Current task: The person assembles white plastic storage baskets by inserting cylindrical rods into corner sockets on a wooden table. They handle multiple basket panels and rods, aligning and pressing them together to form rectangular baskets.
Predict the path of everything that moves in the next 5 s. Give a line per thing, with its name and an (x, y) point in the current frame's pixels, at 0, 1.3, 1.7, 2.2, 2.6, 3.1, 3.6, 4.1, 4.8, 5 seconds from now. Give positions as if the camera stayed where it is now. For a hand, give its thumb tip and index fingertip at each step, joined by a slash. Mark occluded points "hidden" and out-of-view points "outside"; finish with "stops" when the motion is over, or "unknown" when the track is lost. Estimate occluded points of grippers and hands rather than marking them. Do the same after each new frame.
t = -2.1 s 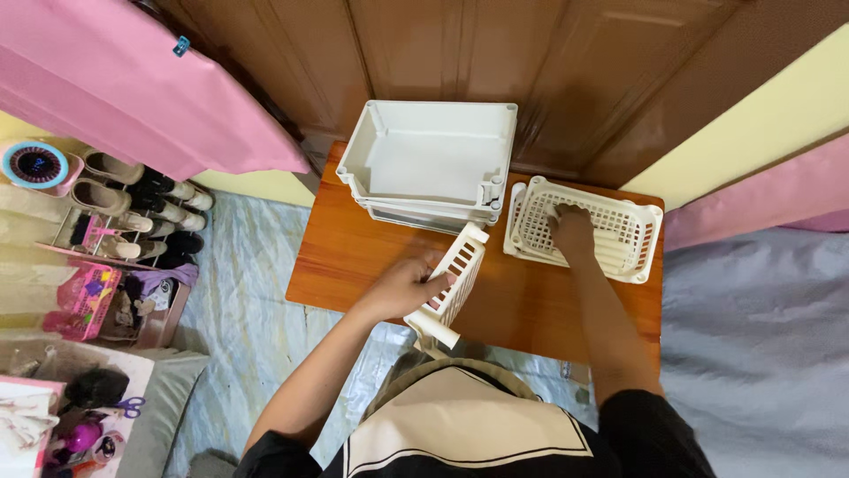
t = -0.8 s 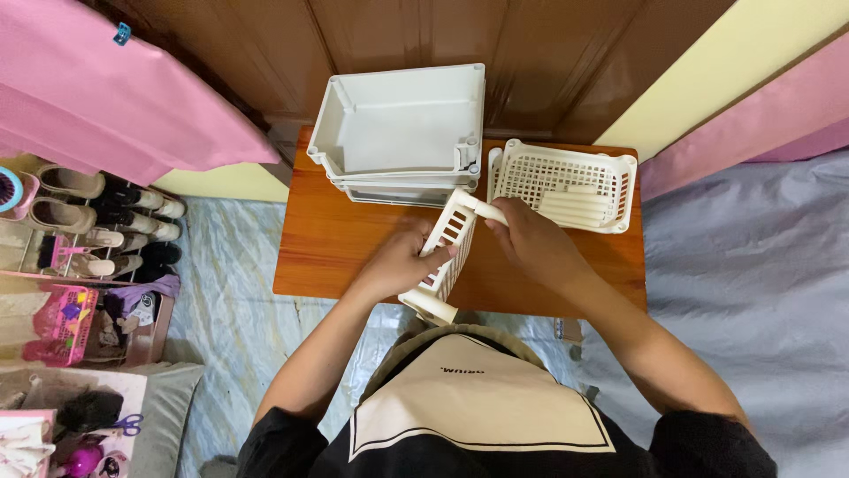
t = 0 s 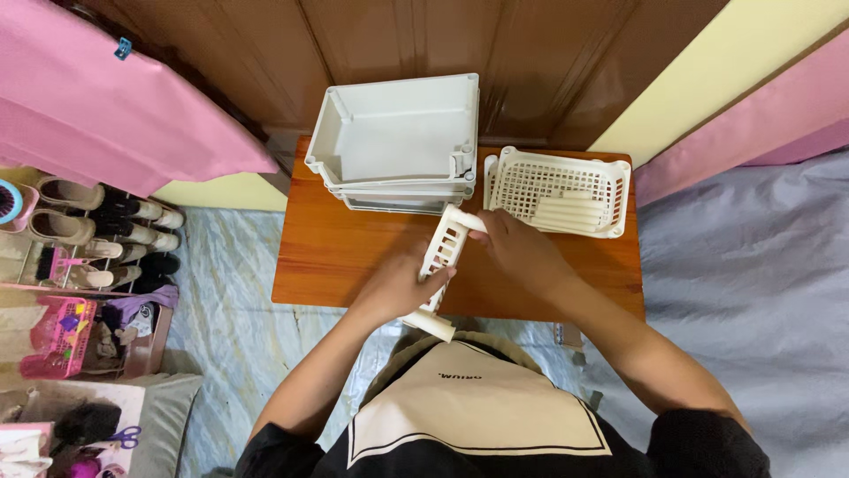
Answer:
short cream plastic rod: (471, 222) (478, 225) (477, 228) (483, 228) (475, 220) (481, 226) (486, 229) (486, 233) (471, 219) (479, 230)
right hand: (475, 235)/(484, 218) (479, 231)/(493, 234) (485, 227)/(488, 247) (492, 215)/(498, 234) (489, 223)/(499, 228) (497, 211)/(500, 237) (503, 208)/(499, 233) (497, 211)/(491, 245) (482, 221)/(493, 230) (490, 209)/(491, 238)

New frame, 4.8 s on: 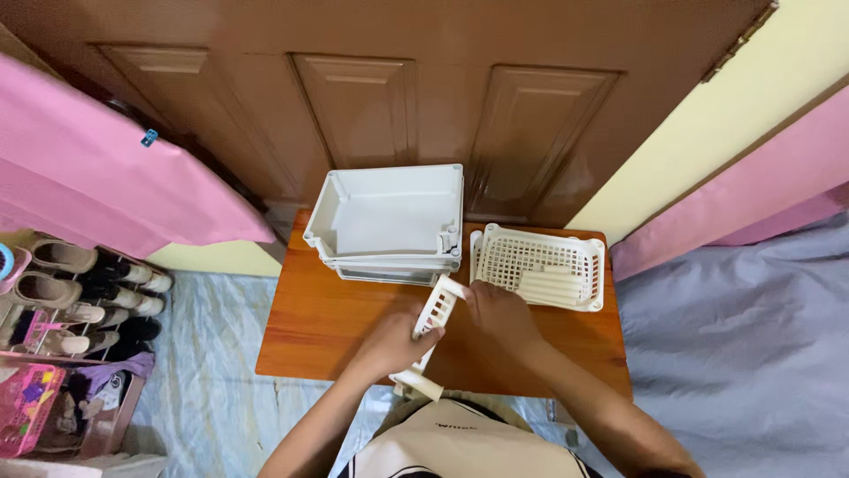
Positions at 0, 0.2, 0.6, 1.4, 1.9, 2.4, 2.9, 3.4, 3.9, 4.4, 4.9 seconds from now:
cream lattice basket: (428, 329) (431, 333) (429, 331) (418, 333) (417, 335) (420, 336) (421, 332) (421, 326) (439, 322) (451, 330) (440, 334)
short cream plastic rod: (459, 289) (467, 299) (469, 299) (452, 296) (449, 298) (449, 294) (430, 290) (388, 275) (393, 300) (377, 365) (361, 398)
short cream plastic rod: hidden hidden hidden hidden (569, 261) (534, 266) (519, 281) (504, 291) (531, 272) (537, 265) (528, 272)
left hand: (442, 331)/(428, 328) (443, 339)/(433, 319) (442, 338)/(433, 325) (430, 335)/(417, 327) (425, 340)/(411, 331) (424, 337)/(410, 331) (400, 340)/(399, 326) (367, 330)/(368, 317) (331, 324)/(383, 315) (443, 306)/(445, 318) (466, 337)/(461, 323)
right hand: (469, 291)/(479, 300) (477, 280)/(478, 307) (494, 271)/(494, 297) (554, 267)/(557, 266) (560, 268)/(560, 266) (519, 275)/(525, 265) (515, 286)/(510, 280) (496, 281)/(494, 302) (522, 267)/(510, 272) (520, 273)/(517, 265) (515, 276)/(520, 257)

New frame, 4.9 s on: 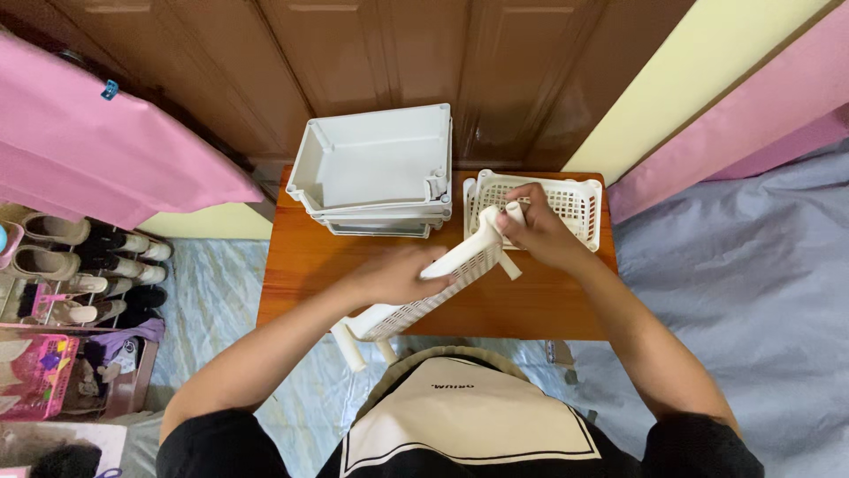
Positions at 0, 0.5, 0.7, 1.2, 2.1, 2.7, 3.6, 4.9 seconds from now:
cream lattice basket: (427, 281) (420, 280) (421, 283) (422, 280) (422, 286) (424, 283) (425, 293) (421, 299)
short cream plastic rod: (350, 348) (368, 367) (373, 368) (376, 365) (373, 376) (377, 374) (371, 378) (366, 383)
short cream plastic rod: (516, 214) (504, 229) (497, 233) (485, 230) (481, 235) (482, 231) (478, 237) (480, 248)
left hand: (452, 283)/(448, 269) (441, 282)/(431, 273) (441, 284)/(431, 276) (437, 284)/(431, 268) (440, 293)/(431, 281) (440, 289)/(431, 278) (437, 295)/(434, 280) (436, 300)/(435, 285)
right hand: (502, 218)/(508, 199) (492, 237)/(503, 220) (486, 240)/(499, 228) (494, 223)/(481, 247) (494, 230)/(481, 250) (481, 245)/(491, 229) (485, 246)/(491, 252) (487, 241)/(484, 270)

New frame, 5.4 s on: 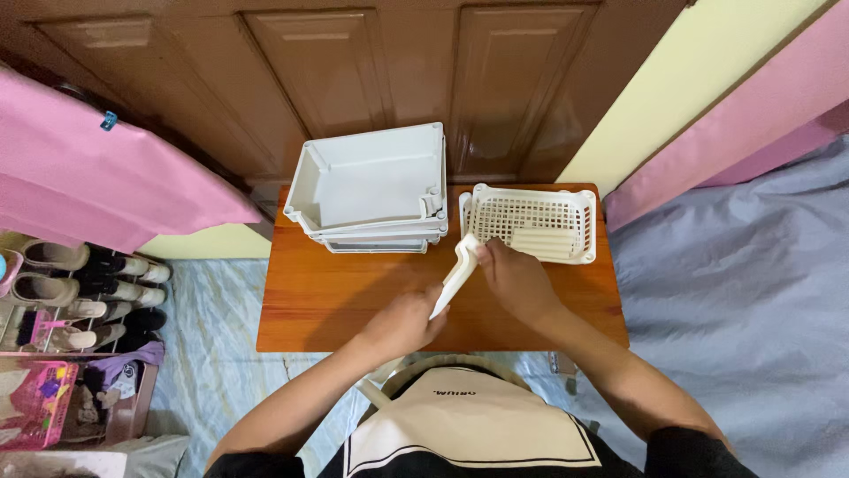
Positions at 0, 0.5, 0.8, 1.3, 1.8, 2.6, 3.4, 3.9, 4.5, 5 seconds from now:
cream lattice basket: (427, 311) (423, 309) (426, 311) (422, 310) (422, 310) (431, 302) (450, 294) (458, 292) (462, 287) (467, 297)
short cream plastic rod: (374, 394) (370, 392) (373, 390) (368, 387) (361, 384) hidden (364, 346) hidden hidden hidden
short cream plastic rod: (479, 250) (481, 250) (488, 257) (486, 256) (492, 268) (505, 290) (536, 324) hidden hidden hidden
left hand: (446, 309)/(439, 298) (438, 307)/(431, 297) (442, 308)/(435, 297) (438, 308)/(435, 295) (439, 310)/(433, 299) (442, 320)/(441, 304) (407, 289)/(394, 267) (380, 278)/(379, 263) (389, 279)/(387, 264) (396, 285)/(398, 280)
right hand: (480, 248)/(489, 256) (475, 261)/(493, 259) (492, 243)/(490, 273) (493, 241)/(487, 272) (502, 249)/(489, 284) (507, 244)/(487, 268) (523, 269)/(510, 266) (535, 294)/(534, 252) (539, 292)/(536, 254) (535, 286)/(535, 280)

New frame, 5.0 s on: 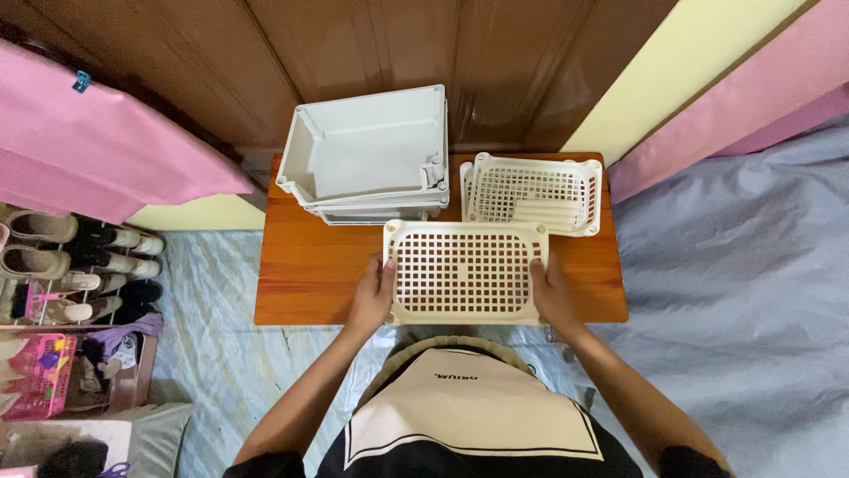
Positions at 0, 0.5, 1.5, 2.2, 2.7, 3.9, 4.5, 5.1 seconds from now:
long cream plastic rod: (545, 211) (545, 211) (545, 211) (545, 211) (545, 211) (528, 210) (454, 275) (418, 265)
long cream plastic rod: (547, 203) (547, 203) (547, 203) (547, 203) (547, 203) (540, 210) (468, 268) (497, 251)
left hand: (392, 262)/(394, 257) (396, 269)/(394, 255) (396, 264)/(395, 255) (395, 265)/(394, 256) (394, 266)/(395, 266) (385, 269)/(373, 260) (450, 279)/(453, 267) (415, 265)/(421, 262)
right hand: (534, 262)/(534, 256) (526, 268)/(526, 261) (510, 257)/(510, 246) (509, 256)/(508, 254) (551, 210)/(555, 194) (534, 221)/(526, 223) (469, 291)/(463, 292) (499, 271)/(492, 267)

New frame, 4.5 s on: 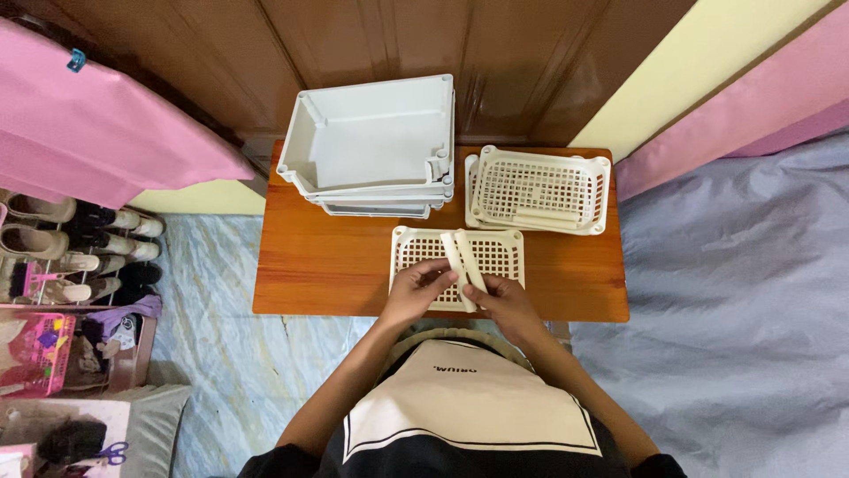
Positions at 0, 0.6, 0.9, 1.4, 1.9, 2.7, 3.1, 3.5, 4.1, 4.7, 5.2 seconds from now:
long cream plastic rod: (456, 271) (420, 260) (397, 250) (378, 260) (382, 261) stops
long cream plastic rod: (471, 264) (500, 248) (520, 238) (535, 237) (515, 230) (509, 222) (519, 223) (519, 226) (522, 228) (521, 217) (528, 225)
left hand: (451, 275)/(455, 263) (416, 260)/(422, 257) (394, 260)/(401, 263) (394, 270)/(379, 267) (388, 270)/(381, 266) (390, 271)/(380, 273) (391, 269)/(383, 271) (390, 269)/(382, 274) (392, 271)/(385, 275) (394, 270)/(387, 266) (392, 270)/(385, 262)
right hand: (470, 288)/(463, 289) (500, 269)/(494, 265) (535, 246)/(538, 242) (532, 236)/(542, 232) (523, 240)/(525, 229) (513, 232)/(513, 220) (517, 238)/(512, 229) (512, 236)/(514, 229) (512, 241)/(522, 235) (501, 227)/(509, 219) (520, 205)/(519, 236)

